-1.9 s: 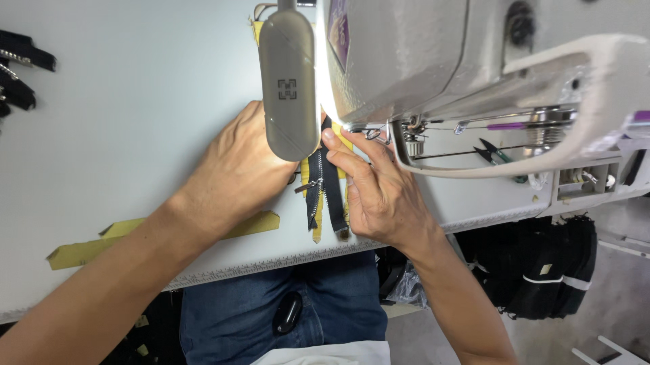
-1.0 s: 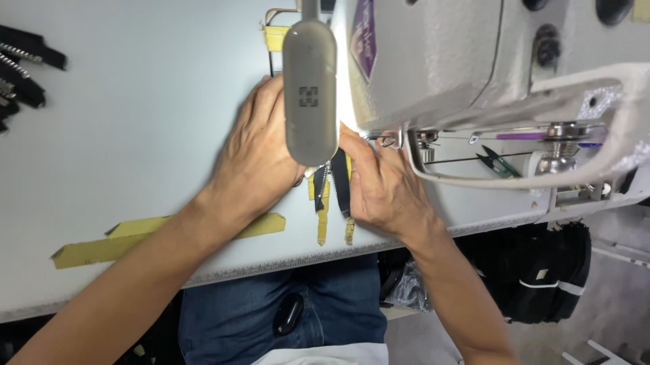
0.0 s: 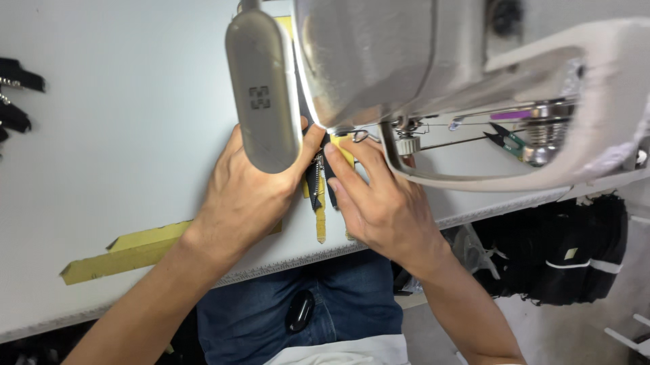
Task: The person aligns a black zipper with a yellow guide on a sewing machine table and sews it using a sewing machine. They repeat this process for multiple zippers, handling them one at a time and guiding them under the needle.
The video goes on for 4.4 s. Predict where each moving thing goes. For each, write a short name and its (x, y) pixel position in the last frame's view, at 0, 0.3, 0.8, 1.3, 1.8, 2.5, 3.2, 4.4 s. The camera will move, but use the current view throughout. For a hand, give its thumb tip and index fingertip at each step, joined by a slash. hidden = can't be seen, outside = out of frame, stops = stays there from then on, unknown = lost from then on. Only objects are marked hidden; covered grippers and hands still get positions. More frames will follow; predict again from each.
black zipper with metal teeth: (319, 150) (327, 153) (345, 177) hidden hidden (310, 156) (323, 173) (321, 151)
left hand: (302, 157)/(322, 125) (312, 149)/(309, 139) (314, 180)/(324, 153) (317, 187)/(323, 184) (317, 181)/(321, 168) (281, 140)/(291, 137) (283, 137)/(294, 152) (307, 146)/(297, 139)
right hand: (336, 174)/(330, 149) (329, 199)/(338, 177) (350, 206)/(343, 200) (363, 210)/(346, 205) (343, 146)/(343, 158) (347, 171)/(314, 146) (361, 160)/(321, 143) (357, 154)/(322, 126)

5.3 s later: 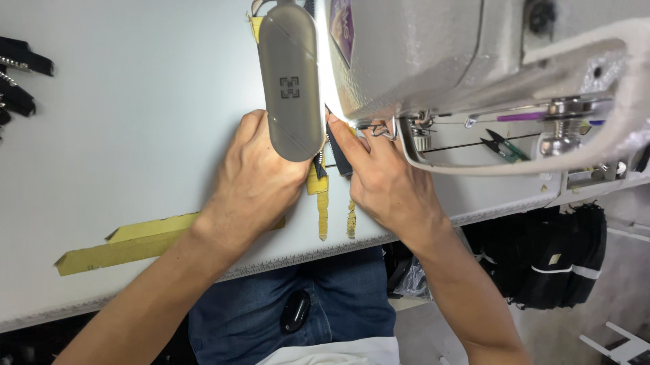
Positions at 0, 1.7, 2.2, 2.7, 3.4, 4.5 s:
black zipper with metal teeth: (333, 140) (318, 123) (314, 101) (322, 114) (329, 142) (239, 112)
right hand: (374, 154)/(331, 117) (328, 166)/(325, 144) (329, 174)/(326, 151) (319, 182)/(324, 161) (318, 179)/(327, 156) (332, 183)/(330, 157)

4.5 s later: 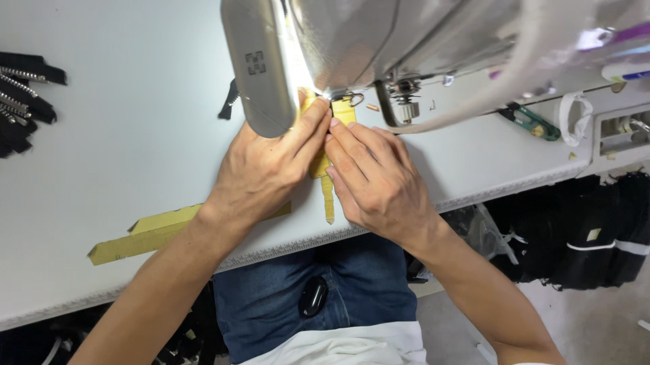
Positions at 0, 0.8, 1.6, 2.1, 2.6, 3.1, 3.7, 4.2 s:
black zipper with metal teeth: (232, 98) (249, 47) (295, 52) (288, 29) (279, 9) (247, 30) (237, 10) (233, 23)
left hand: (304, 129)/(326, 111) (307, 139)/(316, 131) (288, 126)/(293, 115) (298, 130)/(300, 118) (293, 129)/(294, 113) (296, 129)/(297, 109) (281, 118)/(292, 101) (288, 130)/(295, 112)
right hand: (331, 163)/(327, 136) (325, 158)/(322, 141) (331, 146)/(322, 116) (327, 139)/(324, 109) (327, 144)/(320, 104) (327, 134)/(336, 117) (327, 139)/(331, 103) (315, 134)/(326, 119)

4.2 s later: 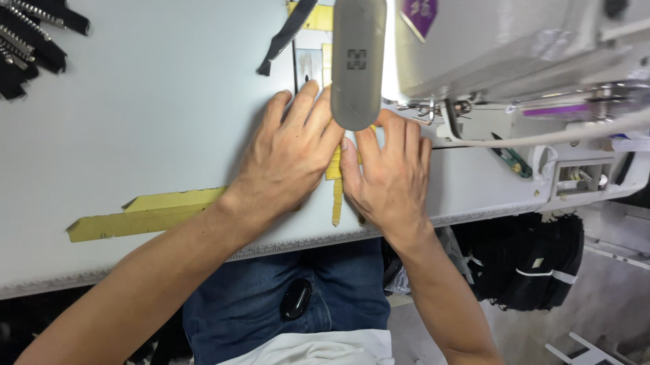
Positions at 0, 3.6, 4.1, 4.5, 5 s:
black zipper with metal teeth: (298, 18) hidden hidden hidden (181, 87)
green thread snips: (511, 158) (299, 104) (295, 67) (296, 63) (449, 138)
right hand: (350, 139)/(361, 126) (297, 115)/(311, 77) (285, 66)/(301, 39) (289, 65)/(298, 53) (444, 136)/(451, 124)

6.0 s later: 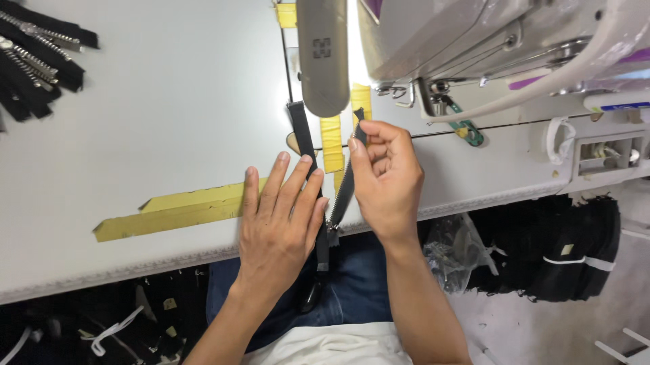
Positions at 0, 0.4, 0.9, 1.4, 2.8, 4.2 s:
black zipper with metal teeth: (335, 198) (340, 193) (349, 175) (329, 160) (344, 171) (344, 171)
left hand: (325, 200)/(321, 174) (327, 198)/(325, 172) (353, 201)/(348, 178) (353, 195)/(347, 174) (255, 344)/(253, 345) (167, 229)/(166, 230)
right hand: (356, 142)/(364, 127) (359, 115)/(365, 95) (349, 99)/(364, 116) (344, 144)/(337, 109) outside/(230, 284) (303, 204)/(304, 200)

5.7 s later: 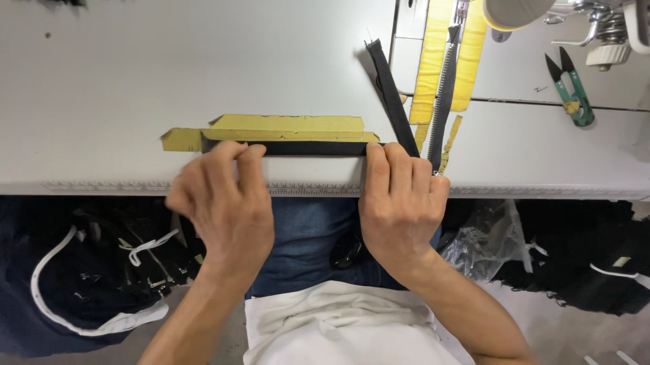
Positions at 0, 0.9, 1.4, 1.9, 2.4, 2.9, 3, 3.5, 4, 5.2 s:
black zipper with metal teeth: (422, 122) (422, 122) (422, 122) (422, 122) (422, 122) (422, 122) (422, 122) (422, 122) (422, 122) (429, 100)
black fabric strip: (295, 148) (299, 150) (300, 150) (302, 150) (302, 148) (310, 149) (308, 150) (315, 154) (468, 186) (494, 210)
left hand: (238, 144)/(253, 153) (281, 180)/(305, 150) (281, 182)/(310, 151) (279, 182)/(307, 150) (241, 179)/(252, 145) (277, 170)/(275, 142) (338, 162)/(333, 138) (357, 162)/(346, 154) (460, 210)/(462, 195) (489, 123)/(483, 122)
right hand: (382, 145)/(375, 146) (361, 175)/(342, 148) (369, 178)/(353, 151) (401, 178)/(379, 154) (398, 185)/(379, 154) (394, 180)/(383, 152) (393, 183)/(383, 152) (396, 186)/(385, 152) (459, 214)/(435, 191) (495, 211)/(475, 201)

